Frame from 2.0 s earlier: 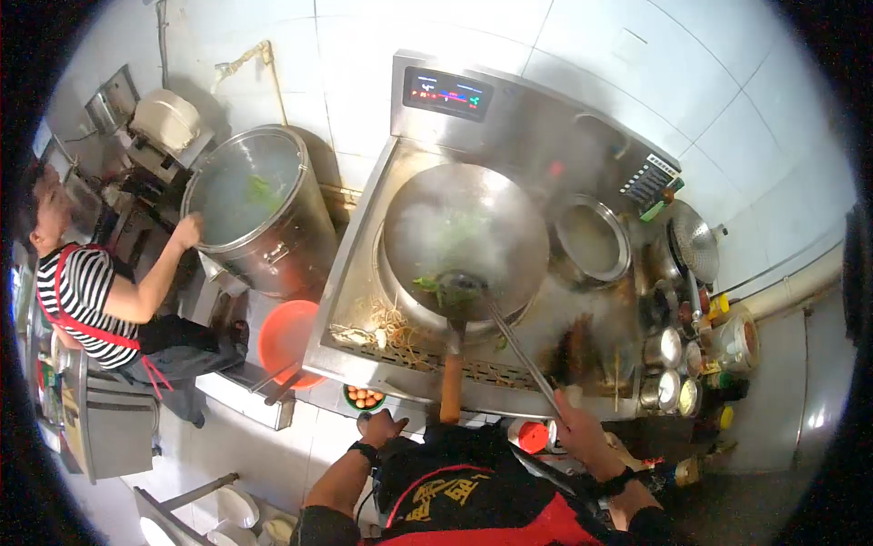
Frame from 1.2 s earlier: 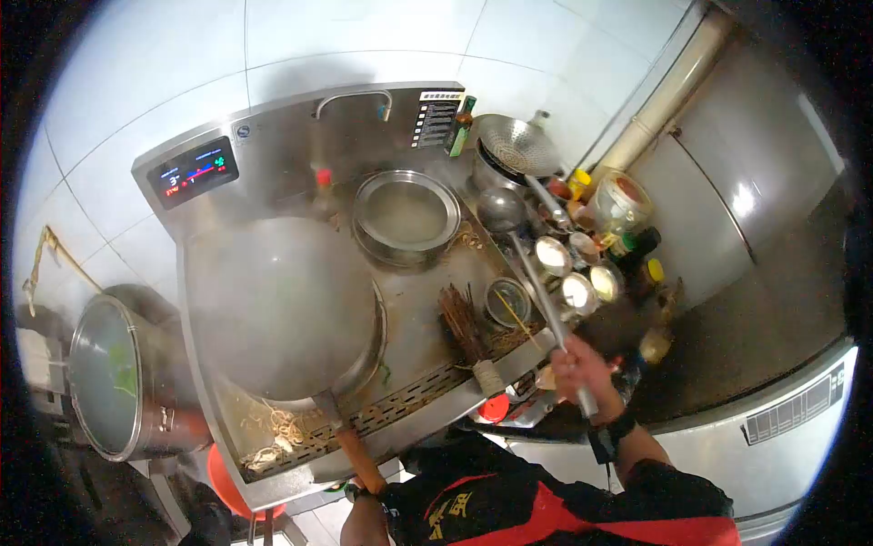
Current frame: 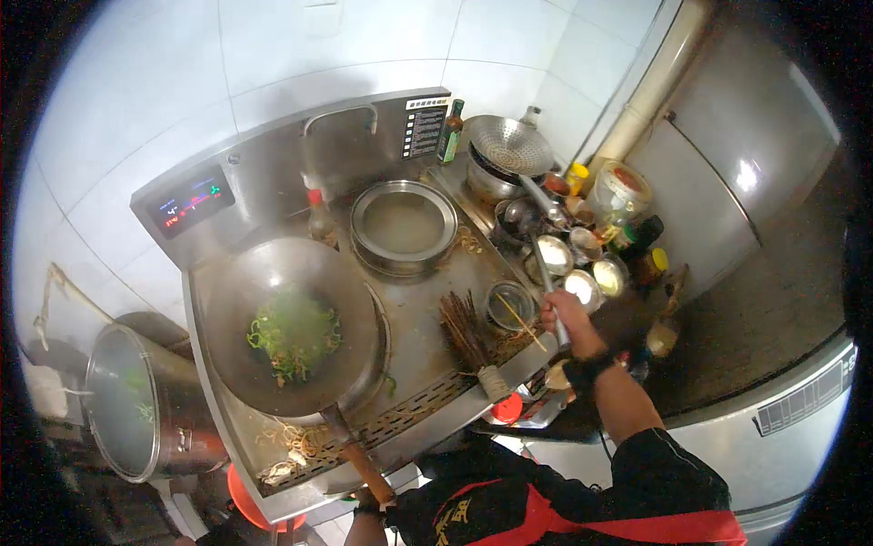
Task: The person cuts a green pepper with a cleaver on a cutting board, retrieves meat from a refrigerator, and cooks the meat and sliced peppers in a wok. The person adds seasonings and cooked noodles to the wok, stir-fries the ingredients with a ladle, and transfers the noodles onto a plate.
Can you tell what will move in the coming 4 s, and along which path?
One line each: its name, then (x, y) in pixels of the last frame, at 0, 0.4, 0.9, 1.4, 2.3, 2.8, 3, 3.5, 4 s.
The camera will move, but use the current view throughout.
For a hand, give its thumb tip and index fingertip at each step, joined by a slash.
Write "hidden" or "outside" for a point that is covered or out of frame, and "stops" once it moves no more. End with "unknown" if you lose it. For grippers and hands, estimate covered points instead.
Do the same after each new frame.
long metal ladle: (540, 265) (551, 264) (552, 263) (550, 264) (419, 325) (382, 310) (349, 283) hidden hidden
left hand: (379, 469)/(377, 483) (364, 508)/(372, 522) (359, 521)/(373, 530) (358, 525)/(369, 530) (364, 529)/(371, 532) outside outside outside unknown
right hand: (547, 292)/(548, 296) (567, 283)/(573, 297) (556, 282)/(559, 293) (553, 283)/(554, 293) (489, 353)/(499, 371) (412, 328)/(395, 312) (372, 294)/(354, 284) (241, 471)/(234, 458) unknown

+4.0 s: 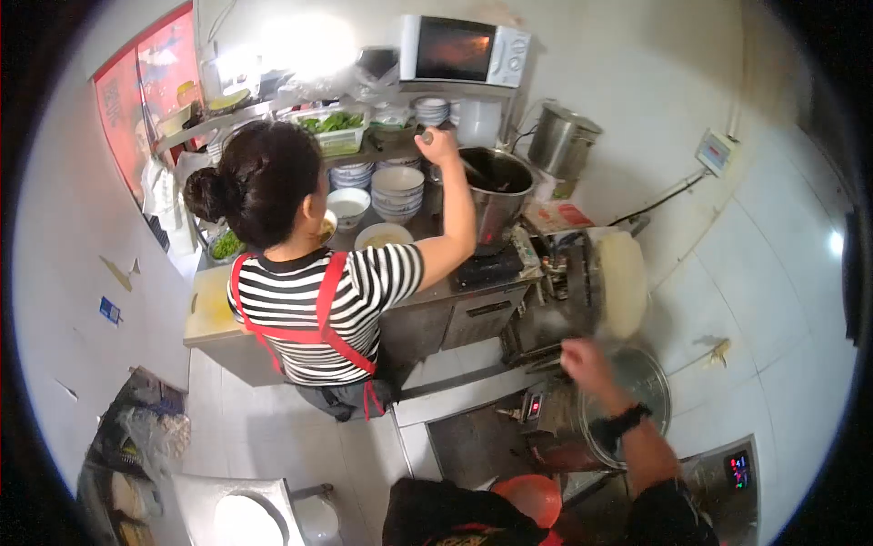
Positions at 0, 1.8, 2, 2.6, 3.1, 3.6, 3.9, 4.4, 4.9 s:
white plate: hidden hidden hidden (439, 52) (433, 56) (436, 51) (449, 48) (564, 87) (464, 115)
pile of cooked noodles: hidden hidden hidden (449, 43) (438, 48) (442, 42) (457, 39) (568, 86) (464, 113)
microwave door: (452, 51) (460, 38) (474, 32) (448, 35) (433, 37) (429, 39) (434, 39) (468, 37) hidden

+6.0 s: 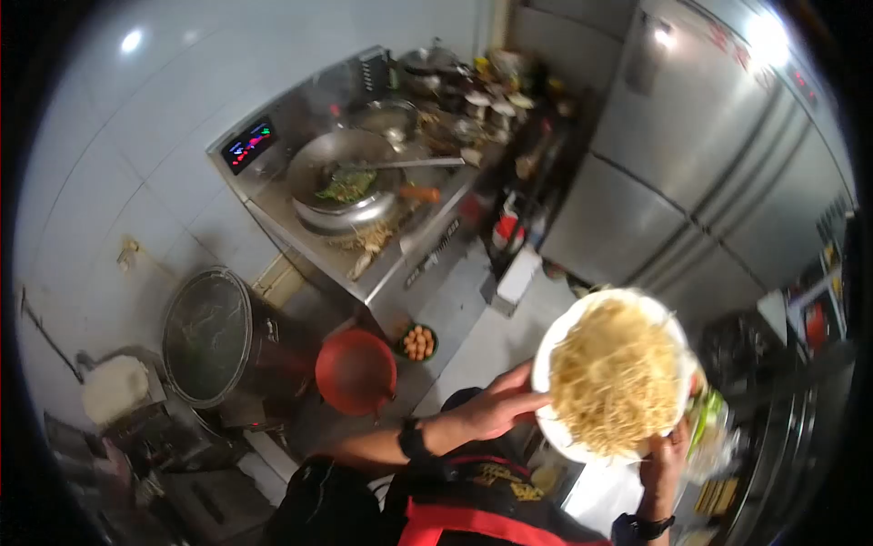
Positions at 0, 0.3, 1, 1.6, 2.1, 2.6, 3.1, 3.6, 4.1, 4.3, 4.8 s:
wok with wooden handle: (344, 172) (344, 172) (344, 172) (344, 172) (344, 172) (344, 172) (364, 168) stops
long metal ladle: (402, 164) (402, 164) (405, 162) hidden hidden (434, 170) (424, 160) (434, 144) (441, 149) (414, 159) (426, 148)
white plate: (612, 377) (564, 263) (376, 213) (391, 241) (593, 492) (606, 523) hidden hidden hidden hidden hidden
pile of cooked noodles: (615, 375) (556, 291) (364, 238) (378, 173) (378, 173) (378, 173) (371, 155) (374, 158) (378, 152) (366, 156) (368, 158)
left hand: (542, 397)/(559, 361) (491, 299)/(504, 276) (360, 236)/(352, 231) (400, 271)/(377, 274) (606, 464)/(607, 469) (551, 470)/(549, 467) (446, 197)/(445, 203) (443, 189)/(445, 190) (453, 224)/(464, 227) (455, 256)/(451, 264) (450, 258)/(449, 262)
right hand: (654, 434)/(663, 401) (620, 302)/(612, 280) (455, 177)/(453, 163) (465, 176)/(461, 174) (436, 211)/(432, 211) (472, 172)/(463, 166) (472, 168)/(457, 160) (475, 155)/(460, 146) (482, 158)/(467, 150) (466, 171)/(452, 162) (486, 164)/(469, 154)

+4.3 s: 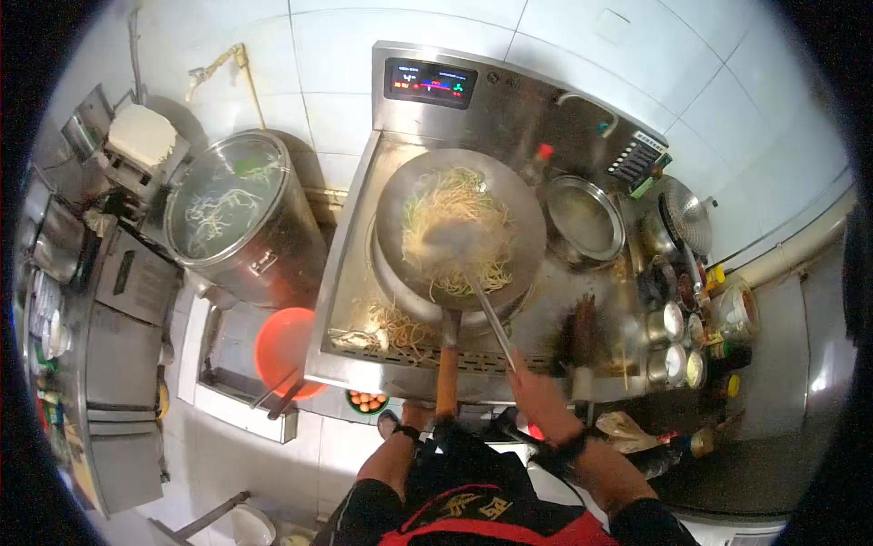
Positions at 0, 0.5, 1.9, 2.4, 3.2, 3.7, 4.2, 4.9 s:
wok with wooden handle: (461, 229) (461, 229) (467, 244) (463, 285) (458, 271) (461, 290) (467, 265) (434, 231)
long metal ladle: (487, 303) (515, 315) (542, 332) (527, 331) (524, 331) (532, 336) (531, 322) (500, 321)
pile of cooked noodles: (457, 229) (452, 235) (473, 262) (490, 233) (471, 237) (487, 229) (478, 233) (430, 227)
left hand: (437, 397)/(432, 393) (436, 390)/(437, 387) (474, 372)/(467, 378) (472, 441)/(466, 448) (466, 427)/(460, 435) (466, 438)/(460, 448) (465, 413)/(459, 427) (453, 366)/(445, 365)
right hand: (523, 377)/(527, 348) (547, 400)/(552, 365) (580, 400)/(577, 373) (566, 407)/(569, 373) (555, 406)/(559, 373) (567, 416)/(568, 383) (571, 414)/(572, 380) (523, 347)/(512, 360)

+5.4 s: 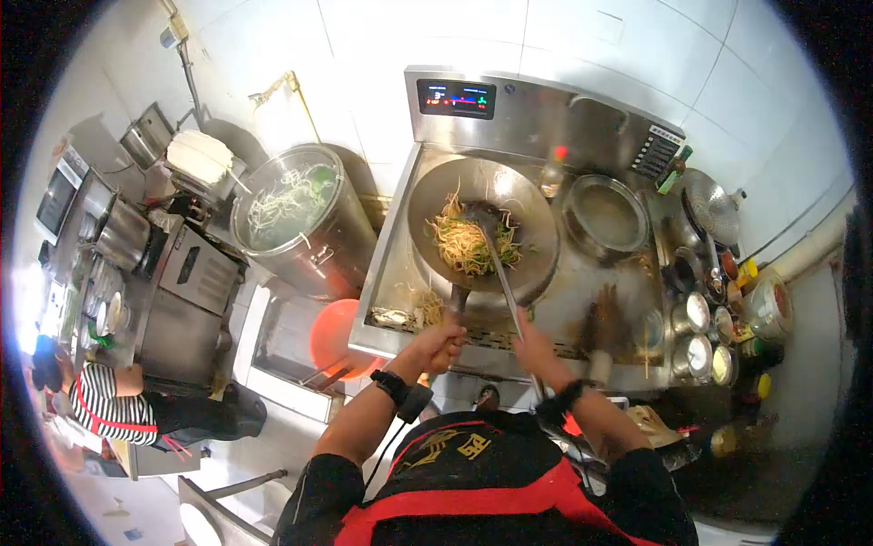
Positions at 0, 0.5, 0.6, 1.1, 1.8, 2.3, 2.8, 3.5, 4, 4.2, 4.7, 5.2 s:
long metal ladle: (505, 281) (504, 266) (494, 282) (516, 296) (510, 261) (497, 280) (500, 274) (539, 295) (529, 299) (513, 267) (526, 292) (514, 264)
pile of cooked noodles: (468, 242) (474, 243) (470, 234) (478, 235) (482, 231) (480, 228) (479, 222) (478, 232) (483, 225) (485, 231) stops
right hand: (519, 335)/(524, 304) (524, 337)/(530, 311) (523, 343)/(528, 314) (551, 363)/(551, 333) (533, 331)/(533, 301) (528, 339)/(528, 314) (526, 339)/(522, 312) (576, 371)/(573, 339) (559, 356)/(555, 325) (536, 329)/(534, 301) (547, 357)/(549, 327) (528, 336)/(532, 305)

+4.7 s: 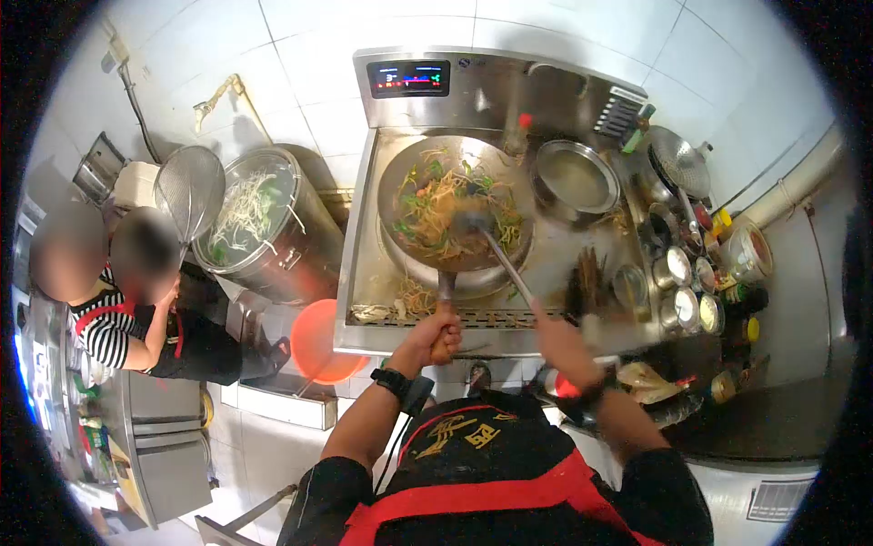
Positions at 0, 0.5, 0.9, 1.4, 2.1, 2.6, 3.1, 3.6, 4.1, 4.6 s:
wok with wooden handle: (454, 205) (456, 206) (460, 217) (464, 243) (461, 213) (460, 229) (455, 239) (447, 196) stops
long metal ladle: (509, 268) (493, 240) (513, 254) (514, 258) (517, 287) (512, 271) (516, 270) (469, 274) (491, 236) (462, 279)
pile of cooked noodles: (456, 209) (456, 214) (460, 233) (471, 221) (454, 223) (447, 211) (450, 203) (425, 202) (429, 191) (415, 206)
left hand: (457, 316)/(450, 320) (456, 315)/(449, 321) (465, 331)/(458, 341) (474, 373)/(471, 385) (474, 338)/(468, 349) (470, 356)/(473, 368) (469, 372)/(467, 374) (462, 317)/(459, 318) (443, 315)/(437, 317) (460, 318)/(460, 320)
right hand: (540, 330)/(539, 300) (518, 311)/(517, 279) (550, 324)/(543, 291) (563, 320)/(556, 290) (558, 349)/(556, 318) (553, 348)/(552, 314) (556, 346)/(557, 314) (483, 295)/(484, 315) (511, 295)/(512, 267) (479, 296)/(485, 318)

